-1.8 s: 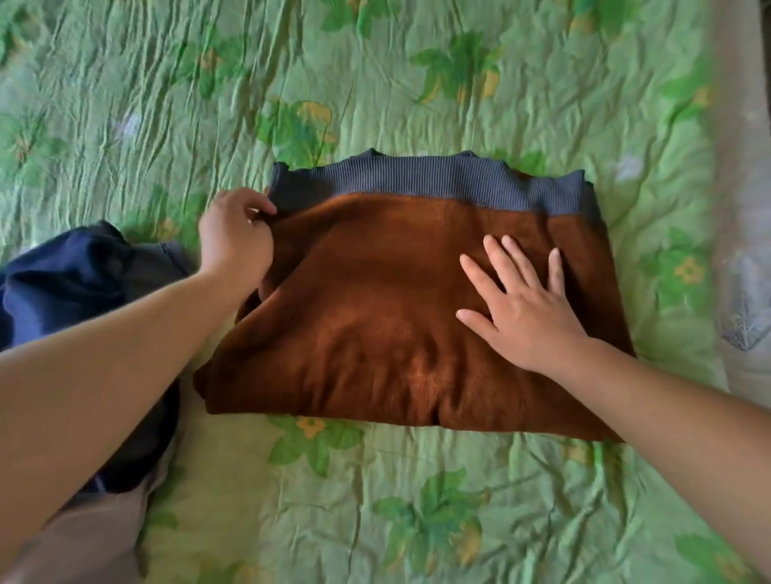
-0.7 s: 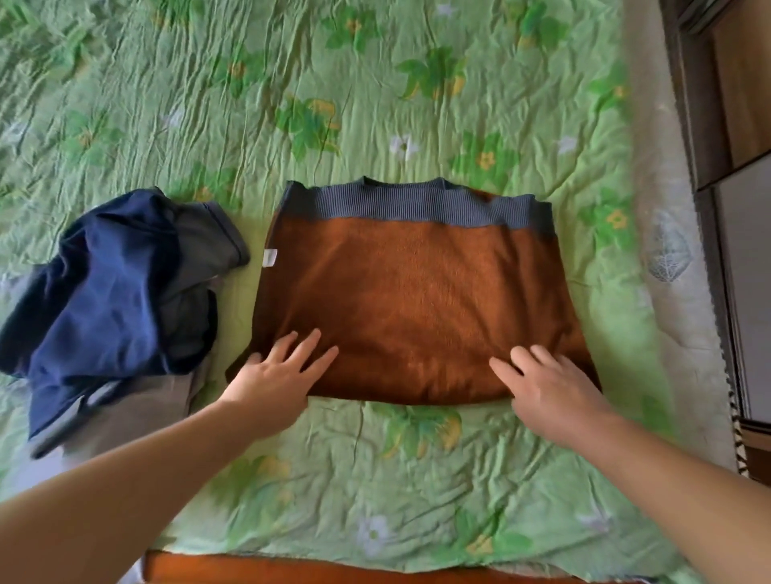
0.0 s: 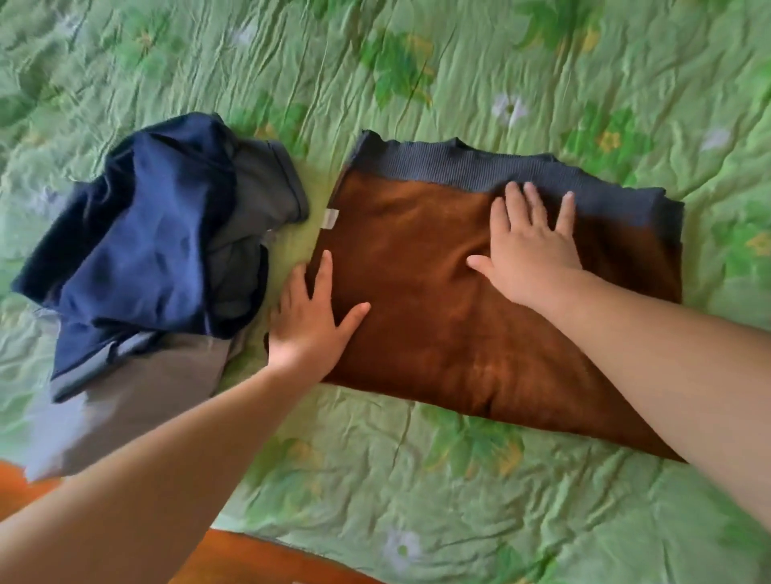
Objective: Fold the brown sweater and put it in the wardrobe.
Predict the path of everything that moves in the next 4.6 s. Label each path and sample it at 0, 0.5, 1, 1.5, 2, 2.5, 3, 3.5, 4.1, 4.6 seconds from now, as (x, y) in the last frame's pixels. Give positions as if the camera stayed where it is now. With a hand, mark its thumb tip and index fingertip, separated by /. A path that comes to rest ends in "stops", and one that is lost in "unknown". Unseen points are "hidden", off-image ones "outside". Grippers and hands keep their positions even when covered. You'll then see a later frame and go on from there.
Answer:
brown sweater with grey trim: (482, 295) (451, 304) (580, 297) (596, 302) (577, 300) (538, 340) (515, 330) (516, 332) (526, 349) outside
left hand: (363, 300)/(320, 252) (332, 324)/(314, 309) (600, 384)/(567, 358) (697, 466)/(668, 413) (590, 400)/(561, 405) (437, 313)/(406, 292) (462, 341)/(461, 291) (469, 312)/(459, 259) (441, 336)/(429, 281) (525, 376)/(542, 273)
right hand: (472, 252)/(495, 189) (366, 210)/(353, 213) (637, 201)/(592, 201) (655, 259)/(654, 247) (561, 225)/(591, 178) (629, 351)/(635, 339) (518, 351)/(538, 286) (546, 279)/(581, 237) (619, 364)/(605, 345) outside

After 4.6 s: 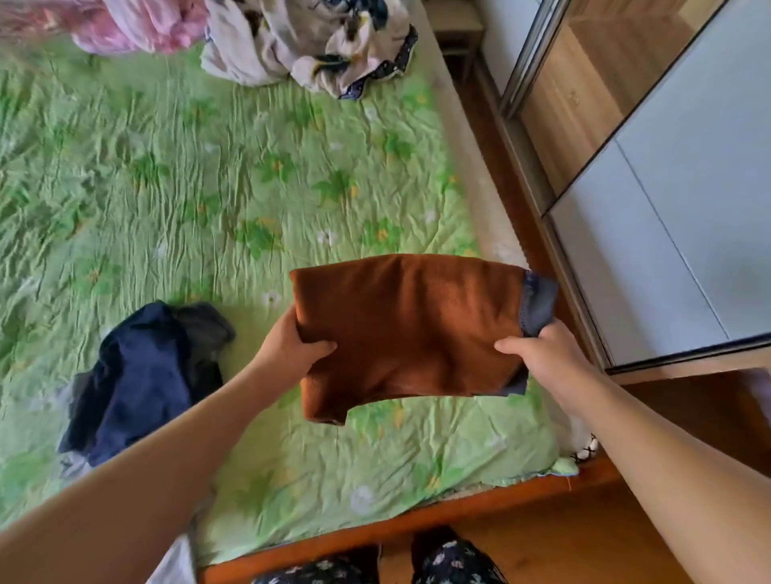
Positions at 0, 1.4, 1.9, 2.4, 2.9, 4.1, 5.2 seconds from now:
brown sweater with grey trim: (416, 331) outside outside outside outside outside outside
left hand: (332, 347)/(321, 313) outside outside outside (621, 0)/outside outside outside
right hand: (494, 347)/(502, 329) outside outside outside outside outside outside

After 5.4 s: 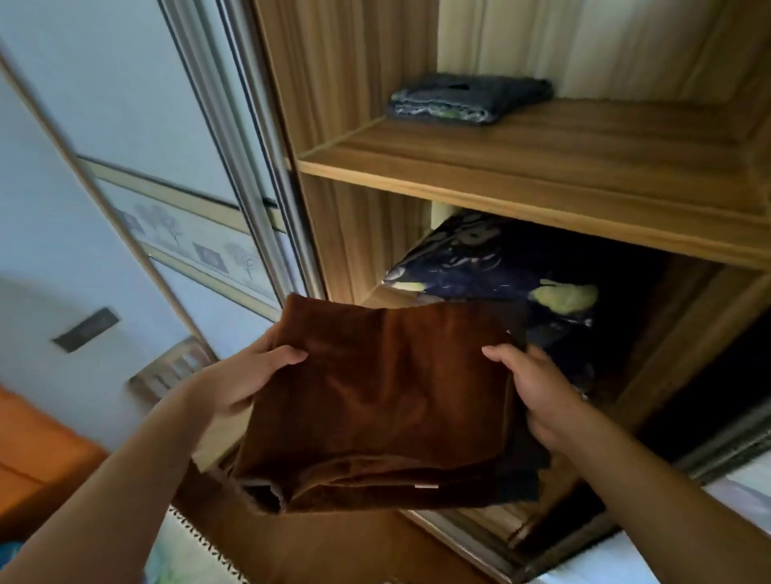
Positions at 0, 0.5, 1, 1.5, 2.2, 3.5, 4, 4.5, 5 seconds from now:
brown sweater with grey trim: (395, 397) (420, 369) (443, 231) (532, 182) (549, 149) (627, 94) (617, 118) (617, 145) (620, 148)
left hand: (308, 357)/(312, 323) (347, 283)/(363, 283) (342, 133)/(356, 163) (427, 111)/(424, 74) (471, 109)/(474, 100) (602, 150)/(611, 100) (602, 96)/(599, 84) (615, 97)/(606, 91) (622, 92)/(602, 94)
right hand: (479, 344)/(478, 332) (550, 316)/(544, 303) (619, 123)/(614, 133) (686, 86)/(693, 86) (579, 101)/(622, 125) (682, 151)/(687, 114) (649, 90)/(674, 86) (636, 96)/(675, 86) (639, 92)/(672, 82)

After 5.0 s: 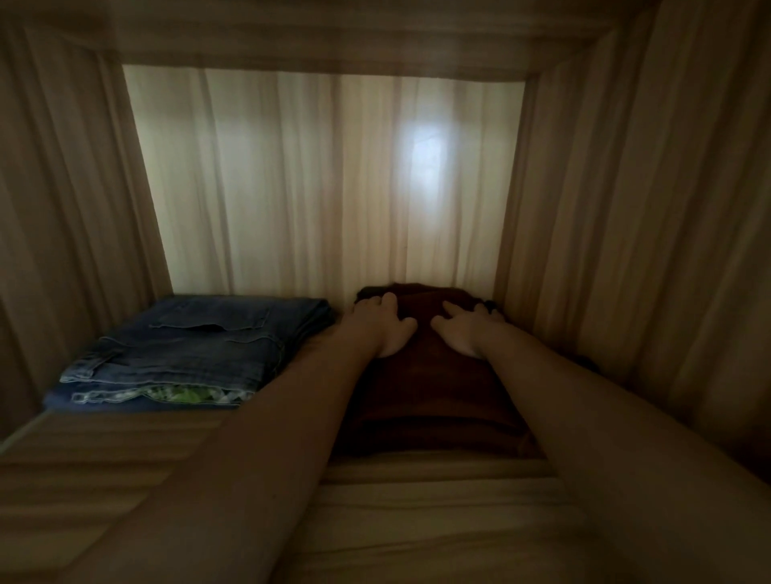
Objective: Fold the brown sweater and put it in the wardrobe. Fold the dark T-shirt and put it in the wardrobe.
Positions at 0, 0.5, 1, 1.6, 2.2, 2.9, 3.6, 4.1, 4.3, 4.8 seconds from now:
brown sweater with grey trim: (431, 373) (440, 374) (454, 378) (462, 396) (462, 396) hidden hidden hidden hidden hidden
left hand: (412, 318)/(390, 313) (418, 383)/(417, 358) (410, 407)/(399, 372) outside unknown
right hand: (428, 317)/(447, 300) (445, 320)/(456, 325) (476, 466)/(503, 390) outside outside unknown

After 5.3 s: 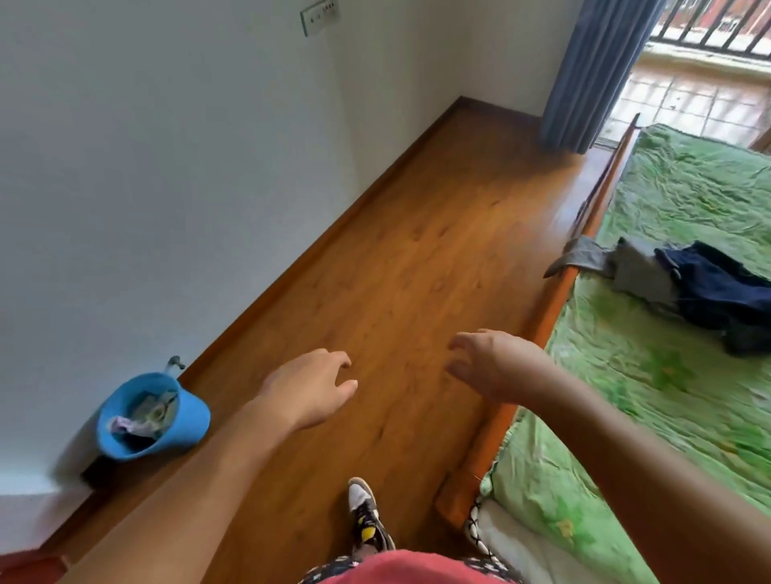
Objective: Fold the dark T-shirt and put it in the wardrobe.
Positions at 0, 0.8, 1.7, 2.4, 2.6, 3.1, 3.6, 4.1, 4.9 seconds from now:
dark navy and grey T-shirt: (720, 293) (720, 293) (720, 293) (720, 293) (720, 293) (726, 291) outside outside outside
left hand: (358, 379)/(352, 356) (402, 228)/(402, 219) (632, 153)/(635, 158) (671, 204)/(676, 211) (656, 222)/(657, 230) (660, 251)/(659, 256) outside outside outside
right hand: (440, 359)/(445, 342) (471, 228)/(478, 229) (680, 199)/(688, 215) (686, 234)/(687, 250) (664, 251)/(665, 262) (671, 276)/(686, 274) outside outside outside

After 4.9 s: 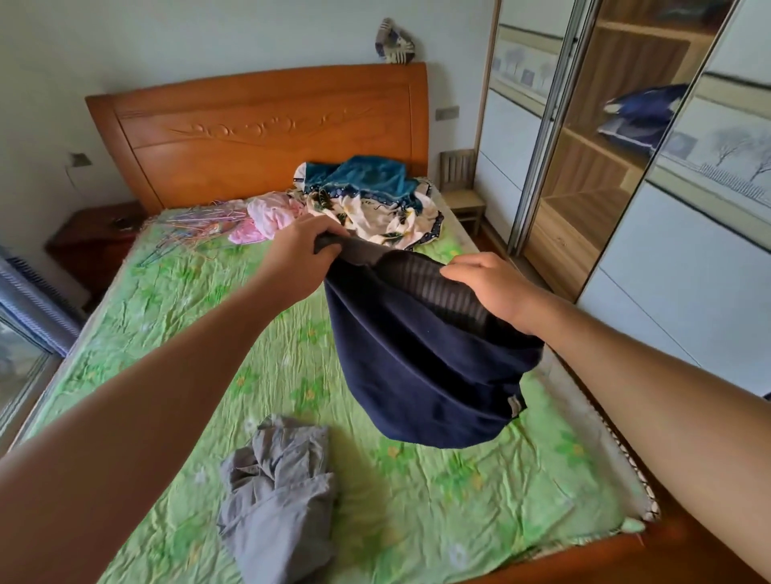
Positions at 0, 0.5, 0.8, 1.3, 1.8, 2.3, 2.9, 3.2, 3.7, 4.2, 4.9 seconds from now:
dark navy and grey T-shirt: (428, 349) (495, 354) (479, 349) (460, 361) (410, 351) (388, 326) (405, 358) (398, 338) (416, 334) (397, 298) (447, 313)
left hand: (333, 247)/(345, 237) (396, 255)/(408, 250) (427, 252)/(442, 249) (403, 252)/(409, 257) (362, 241)/(373, 245) (369, 274)/(367, 250) (403, 271)/(414, 269) (412, 250)/(424, 271) (404, 265)/(403, 248) (403, 228)/(395, 211) (461, 271)/(431, 271)
right hand: (441, 267)/(441, 286) (534, 272)/(520, 276) (507, 289)/(507, 307) (501, 296)/(497, 295) (427, 300)/(426, 275) (390, 209)/(388, 212) (437, 316)/(426, 271) (433, 291)/(422, 251) (419, 251)/(424, 255) (438, 253)/(437, 251) (446, 222)/(422, 211)

